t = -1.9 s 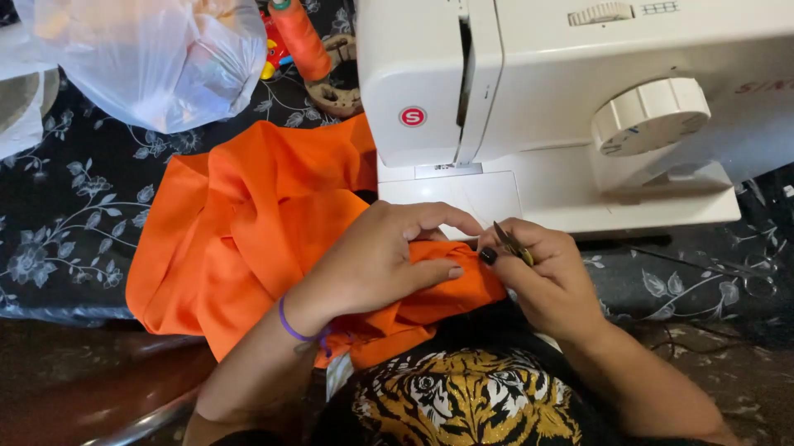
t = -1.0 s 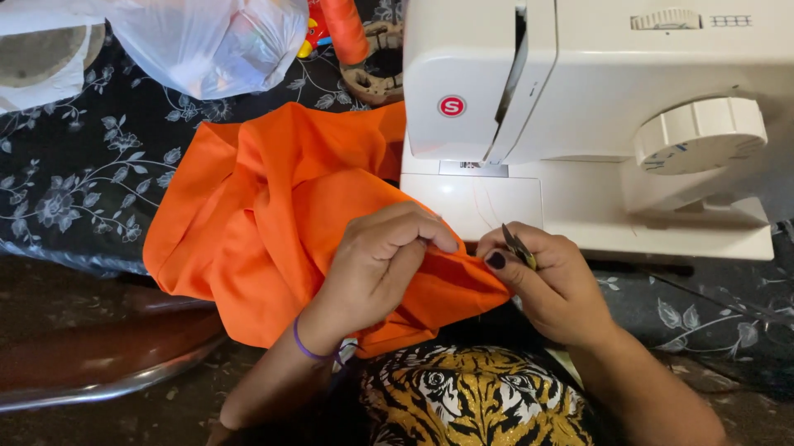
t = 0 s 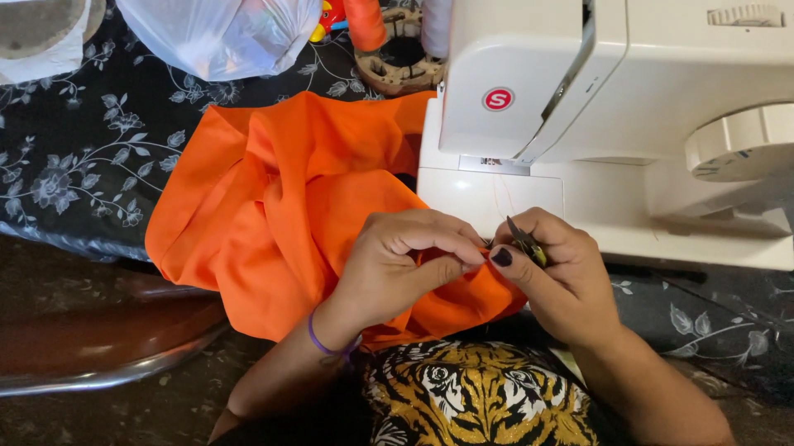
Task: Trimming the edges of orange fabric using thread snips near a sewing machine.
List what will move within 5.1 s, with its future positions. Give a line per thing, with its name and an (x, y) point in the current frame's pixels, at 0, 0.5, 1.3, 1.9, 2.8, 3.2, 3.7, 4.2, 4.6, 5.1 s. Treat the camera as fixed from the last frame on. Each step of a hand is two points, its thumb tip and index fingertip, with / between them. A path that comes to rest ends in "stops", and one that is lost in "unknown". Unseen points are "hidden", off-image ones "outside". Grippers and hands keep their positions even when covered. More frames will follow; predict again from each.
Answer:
orange fabric: (316, 211) (313, 212) (310, 218) (304, 218) (301, 217) (308, 223) (307, 222) (305, 222) stops
yellow-handled thread snips: (530, 245) (551, 261) (537, 255) (517, 277) (538, 263) (523, 272) (553, 261) (531, 307) (514, 299) (505, 290)
left hand: (477, 262)/(482, 256) (468, 261)/(483, 251) (467, 266)/(492, 256) (468, 276)/(487, 243) (440, 261)/(478, 258) (463, 264)/(481, 275) (481, 274)/(492, 278) (457, 245)/(464, 263) (443, 270)/(446, 292) (446, 281)/(442, 303)
right hand: (498, 249)/(493, 254) (511, 262)/(515, 248) (505, 262)/(507, 263) (523, 287)/(526, 282) (539, 272)/(537, 269) (499, 281)/(486, 264) (524, 273)/(513, 280) (496, 309)/(506, 285) (528, 310)/(501, 291) (523, 295)/(502, 299)

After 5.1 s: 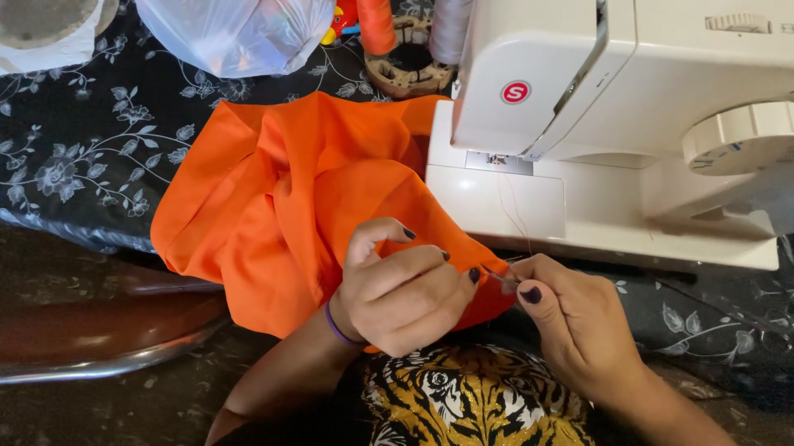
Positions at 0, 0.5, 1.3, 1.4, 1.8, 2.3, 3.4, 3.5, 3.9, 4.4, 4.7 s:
yellow-handled thread snips: (511, 282) (510, 281) (504, 275) (503, 275) (505, 281) (504, 278) (503, 279) (503, 276) (536, 288) (515, 286) (515, 260)
left hand: (460, 267)/(455, 289) (460, 267)/(458, 286) (461, 263)/(455, 287) (459, 262)/(455, 287) (457, 260)/(449, 286) (449, 263)/(459, 278) (456, 264)/(457, 283) (457, 266)/(453, 285) (461, 253)/(464, 263) (466, 239)/(467, 224) (476, 263)/(472, 211)
right hand: (530, 285)/(507, 292) (528, 282)/(507, 291) (519, 269)/(507, 300) (518, 269)/(506, 301) (523, 278)/(504, 304) (518, 273)/(505, 302) (516, 273)/(511, 305) (521, 272)/(508, 301) (482, 287)/(509, 268) (505, 270)/(491, 257) (497, 256)/(497, 244)

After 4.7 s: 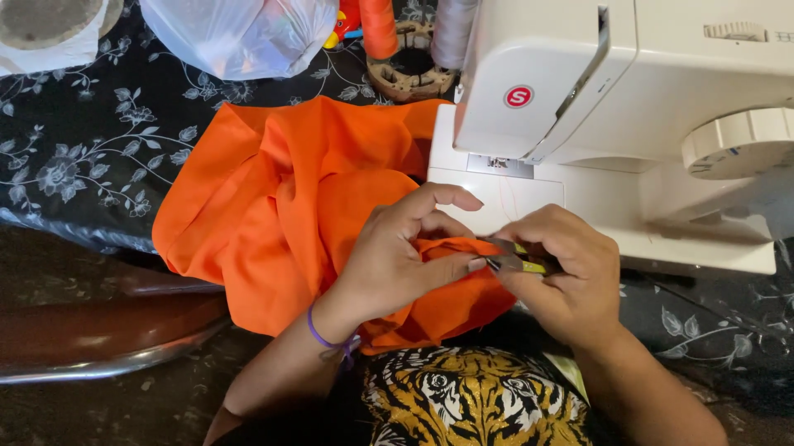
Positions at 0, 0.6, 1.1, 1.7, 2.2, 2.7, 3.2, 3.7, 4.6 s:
yellow-handled thread snips: (516, 260) (528, 257) (528, 272) (543, 246) (522, 251) (530, 220) (521, 260) (517, 255) (512, 257)
left hand: (478, 262)/(474, 211) (486, 271)/(483, 226) (470, 261)/(478, 242) (487, 270)/(481, 243) (491, 272)/(459, 239) (475, 246)/(497, 252) (486, 263)/(494, 242) (486, 263)/(500, 240) (481, 265)/(501, 241)
right hand: (498, 256)/(498, 244) (509, 245)/(495, 245) (529, 294)/(524, 258) (508, 247)/(506, 268) (503, 247)/(493, 247) (502, 235)/(501, 243) (528, 272)/(530, 260) (514, 267)/(533, 254) (509, 269)/(532, 253)

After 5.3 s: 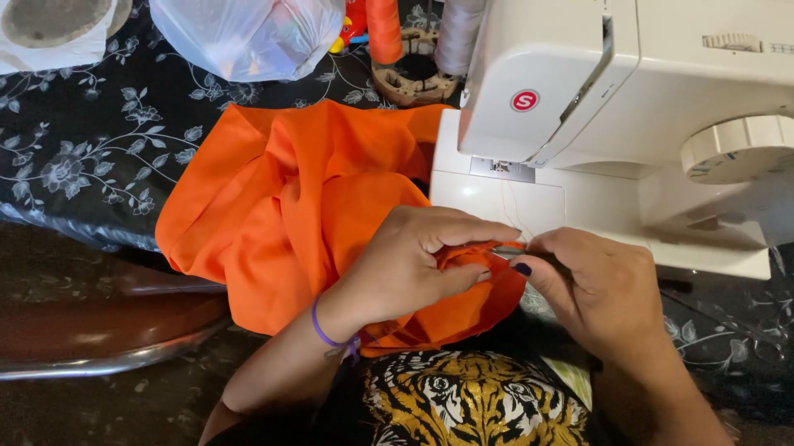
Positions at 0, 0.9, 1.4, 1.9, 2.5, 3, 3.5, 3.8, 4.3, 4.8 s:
yellow-handled thread snips: (519, 254) (551, 264) (547, 238) (513, 262) stops
left hand: (496, 272)/(518, 237) (488, 269)/(499, 220) (496, 261)/(489, 249) (492, 263)/(502, 238) (493, 267)/(505, 240) (494, 269)/(507, 241) (491, 266)/(507, 240) (489, 268)/(507, 245) (490, 272)/(511, 249) (488, 273)/(511, 251)
right hand: (522, 264)/(532, 252) (516, 268)/(516, 250) (520, 244)/(511, 247) (528, 267)/(518, 272) (520, 264)/(523, 268) (517, 265)/(531, 278) (516, 264)/(530, 275) (514, 264)/(535, 279) (519, 270)/(526, 272) (516, 265)/(519, 269)

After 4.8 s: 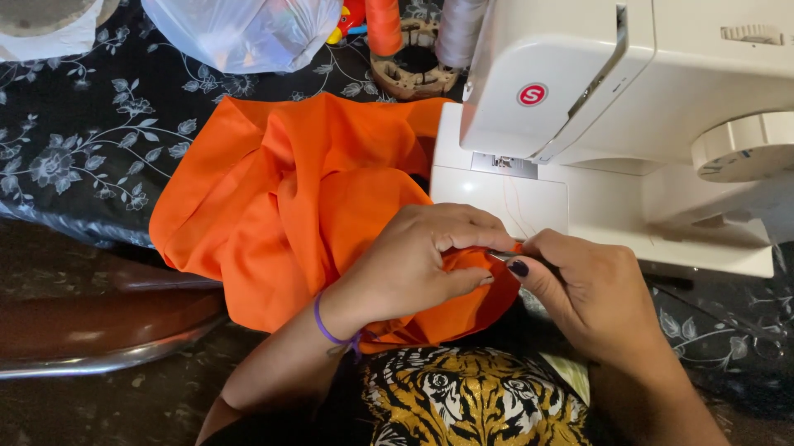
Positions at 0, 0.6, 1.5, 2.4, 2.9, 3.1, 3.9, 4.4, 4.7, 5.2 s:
yellow-handled thread snips: (514, 258) (546, 277) (518, 251) (515, 257) (532, 243) (529, 247) (529, 249) (525, 255) (529, 249) (527, 240)
left hand: (490, 272)/(515, 250) (486, 276)/(508, 221) (484, 263)/(499, 224) (462, 246)/(483, 223) (442, 224)/(459, 205) (484, 266)/(475, 232) (491, 266)/(497, 256) (488, 271)/(497, 249) (486, 272)/(491, 254) (489, 273)/(497, 258)
right hand: (519, 264)/(522, 268) (508, 280)/(523, 268) (512, 243)/(500, 237) (513, 234)/(494, 232) (515, 252)/(498, 249) (511, 258)/(495, 257) (507, 262)/(496, 266) (507, 254)/(499, 264) (505, 253)/(495, 262) (503, 249)/(486, 257)

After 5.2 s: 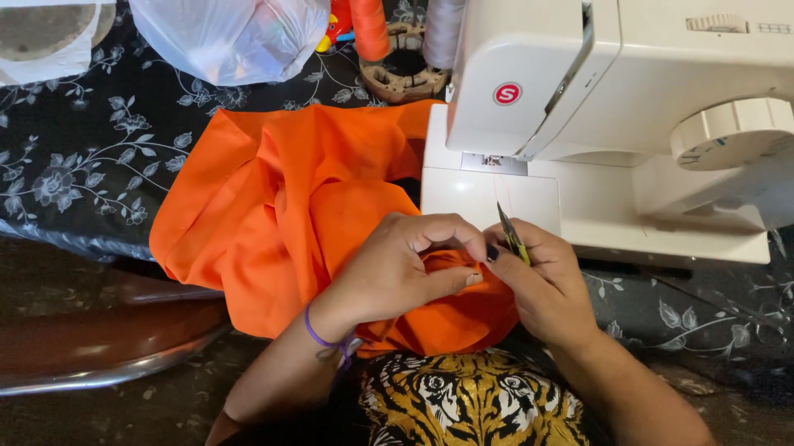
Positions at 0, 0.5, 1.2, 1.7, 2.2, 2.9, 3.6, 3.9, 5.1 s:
yellow-handled thread snips: (514, 238) (526, 263) (508, 267) (505, 266) (505, 265) (517, 258) (508, 261) (512, 249) (515, 276)
left hand: (476, 273)/(482, 258) (473, 268)/(485, 244) (475, 269)/(487, 243) (475, 268)/(487, 243) (478, 271)/(490, 246) (473, 268)/(488, 233) (479, 279)/(484, 234) (471, 268)/(472, 243) (469, 256)/(470, 268)
right hand: (491, 248)/(474, 257) (545, 279)/(526, 255) (510, 283)/(505, 264) (512, 280)/(506, 264) (511, 276)/(503, 266) (533, 273)/(520, 255) (502, 257)/(487, 254) (493, 258)/(493, 258) (512, 287)/(516, 276)

